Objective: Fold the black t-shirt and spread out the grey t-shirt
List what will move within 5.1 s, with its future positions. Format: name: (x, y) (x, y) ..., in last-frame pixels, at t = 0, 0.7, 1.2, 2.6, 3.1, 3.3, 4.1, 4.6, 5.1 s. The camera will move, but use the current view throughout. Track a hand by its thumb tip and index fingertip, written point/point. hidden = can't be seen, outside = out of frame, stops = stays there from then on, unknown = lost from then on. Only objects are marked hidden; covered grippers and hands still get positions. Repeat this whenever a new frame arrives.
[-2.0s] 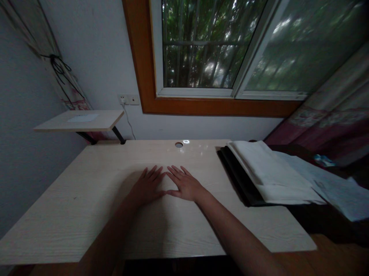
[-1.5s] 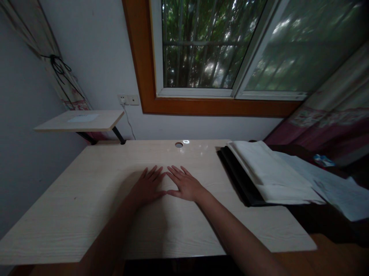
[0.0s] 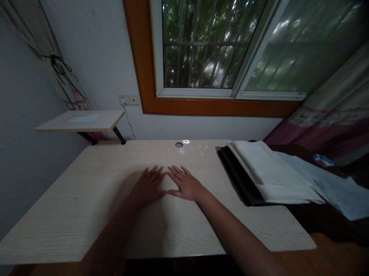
small light grey t-shirt: (256, 160) (256, 160) (256, 160) (259, 160) (248, 158) (220, 149) (172, 176) (166, 176) (169, 179)
left hand: (166, 193)/(166, 174) (164, 191)/(166, 174) (157, 178)/(161, 172) (155, 178)/(158, 170) stops

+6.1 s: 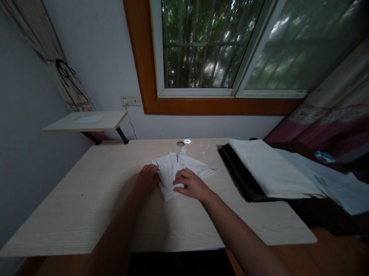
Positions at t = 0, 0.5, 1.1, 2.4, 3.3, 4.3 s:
left hand: (156, 176)/(160, 171) (154, 173)/(158, 170) (137, 164)/(137, 162) (170, 188)/(178, 184) (137, 166)/(138, 164) (158, 174)/(157, 173)
right hand: (175, 190)/(173, 185) (206, 159)/(206, 159) (212, 157)/(213, 158) (192, 169)/(188, 168) (211, 159)/(209, 157) (222, 159)/(220, 155)

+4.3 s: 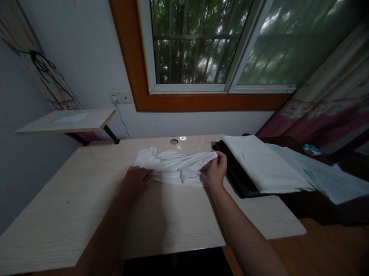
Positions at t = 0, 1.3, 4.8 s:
small light grey t-shirt: (175, 166) (167, 180) (133, 182)
left hand: (150, 175)/(150, 174) (154, 178)/(155, 171) (135, 168)/(127, 157)
right hand: (215, 156)/(214, 152) (199, 161)/(196, 158) (166, 169)/(161, 172)

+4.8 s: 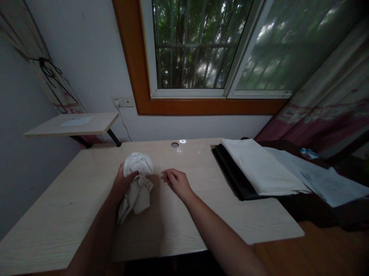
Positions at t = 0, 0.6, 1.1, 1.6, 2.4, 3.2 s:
small light grey t-shirt: (136, 184) hidden hidden (60, 191) stops
right hand: (167, 172)/(162, 174) (167, 172)/(163, 173) (167, 174)/(162, 175) (166, 174)/(162, 174) (173, 168)/(169, 169) (174, 167)/(170, 168)

